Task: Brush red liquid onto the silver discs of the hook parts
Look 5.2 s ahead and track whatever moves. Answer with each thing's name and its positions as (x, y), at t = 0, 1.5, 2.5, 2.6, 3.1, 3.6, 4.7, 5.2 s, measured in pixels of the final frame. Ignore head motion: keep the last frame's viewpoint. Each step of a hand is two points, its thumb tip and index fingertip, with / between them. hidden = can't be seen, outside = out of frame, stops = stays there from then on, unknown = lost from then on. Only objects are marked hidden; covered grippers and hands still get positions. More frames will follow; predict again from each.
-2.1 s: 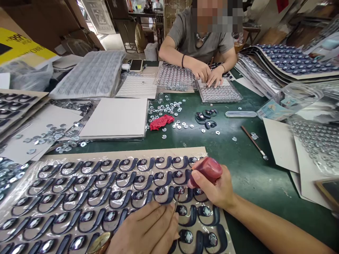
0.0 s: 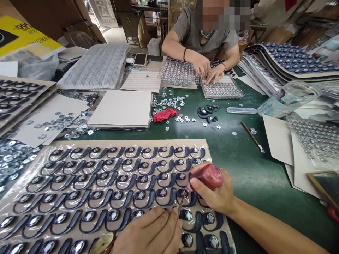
red squeeze bottle: (207, 176) (208, 180) (218, 207) (216, 207) (218, 200) (219, 198) (220, 212) (239, 227)
thin metal-handled brush: (180, 210) (157, 215) (186, 241) (186, 241) (185, 244) (185, 241) (159, 233) outside
left hand: (172, 237)/(182, 227) (166, 212)/(179, 206) outside outside outside outside (172, 231)/(187, 232) outside
right hand: (192, 182)/(193, 176) (191, 186)/(194, 180) (201, 215)/(201, 202) (200, 215)/(200, 203) (203, 205)/(202, 197) (203, 203)/(203, 197) (202, 218)/(205, 210) (221, 231)/(220, 218)

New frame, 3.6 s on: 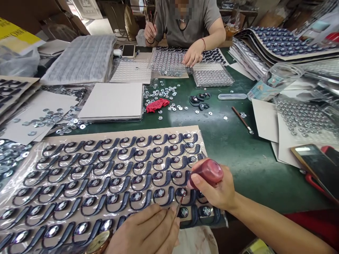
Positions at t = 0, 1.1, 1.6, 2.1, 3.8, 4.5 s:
red squeeze bottle: (208, 173) (207, 182) (223, 191) (211, 207) (218, 200) (214, 206)
thin metal-handled brush: (177, 210) (152, 205) (176, 234) (179, 238) hidden (162, 252)
left hand: (172, 237)/(181, 226) (164, 203)/(178, 201) outside outside unknown
right hand: (193, 179)/(194, 174) (191, 190)/(194, 183) (208, 197)/(206, 187) (194, 213)/(195, 201) (203, 202)/(202, 197) (197, 213)/(200, 206)

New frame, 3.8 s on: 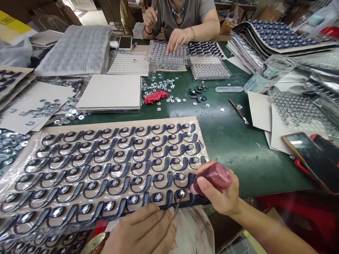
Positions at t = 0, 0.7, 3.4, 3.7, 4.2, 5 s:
red squeeze bottle: (212, 178) (208, 182) (241, 177) (238, 179) (242, 171) (239, 156)
thin metal-handled brush: hidden (161, 218) hidden (206, 197) (203, 206) (198, 185)
cardboard sheet of dark hook parts with silver discs: (109, 173) (109, 173) (109, 173) (109, 173) (109, 173) (120, 165)
right hand: (198, 181)/(198, 176) (193, 190)/(195, 184) (223, 176)/(224, 175) (221, 182)/(222, 177) (228, 176)/(226, 169) (227, 155)/(225, 153)

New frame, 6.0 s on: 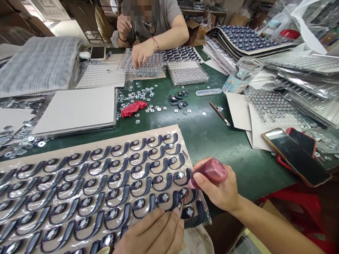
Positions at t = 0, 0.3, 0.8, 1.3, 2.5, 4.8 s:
red squeeze bottle: (210, 173) (213, 172) (213, 174) (212, 174) (210, 175) (202, 152)
left hand: (173, 236)/(180, 226) (175, 236)/(182, 225) (178, 237)/(183, 225) (177, 222)/(185, 224) (174, 229)/(182, 221) unknown
right hand: (196, 178)/(196, 175) (197, 176)/(198, 172) (198, 177)/(199, 174) (196, 177)/(197, 177) (194, 181)/(194, 175) (188, 156)/(190, 153)

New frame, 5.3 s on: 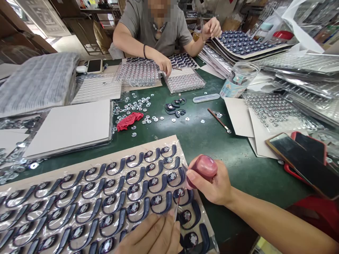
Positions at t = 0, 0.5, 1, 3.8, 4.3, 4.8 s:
red squeeze bottle: (202, 169) (201, 171) (202, 175) (189, 154) (192, 154) (188, 156)
thin metal-handled brush: hidden (172, 207) (145, 212) hidden hidden hidden
right hand: (188, 175)/(190, 173) (187, 178)/(188, 176) (186, 183)/(187, 178) (177, 160)/(178, 157) (179, 159)/(179, 157) (176, 161)/(177, 161)

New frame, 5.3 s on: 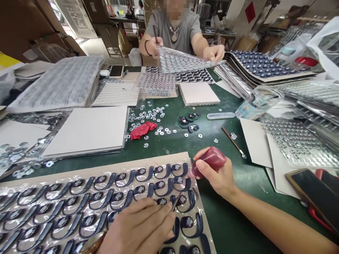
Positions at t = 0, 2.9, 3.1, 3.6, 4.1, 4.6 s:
red squeeze bottle: (209, 161) (201, 161) (199, 162) (199, 144) (193, 151) (194, 151)
thin metal-handled brush: (174, 206) (177, 179) (156, 188) (170, 173) stops
cardboard sheet of dark hook parts with silver discs: (100, 214) (121, 184) (121, 184) (104, 191) stops
left hand: (165, 226)/(179, 220) (168, 191)/(180, 191) (165, 184)/(176, 182) (164, 191)/(173, 186) stops
right hand: (199, 164)/(198, 164) (189, 162)/(190, 167) (188, 164)/(188, 165) (189, 145)/(189, 148) (182, 152)/(183, 153) (183, 151)/(184, 153)

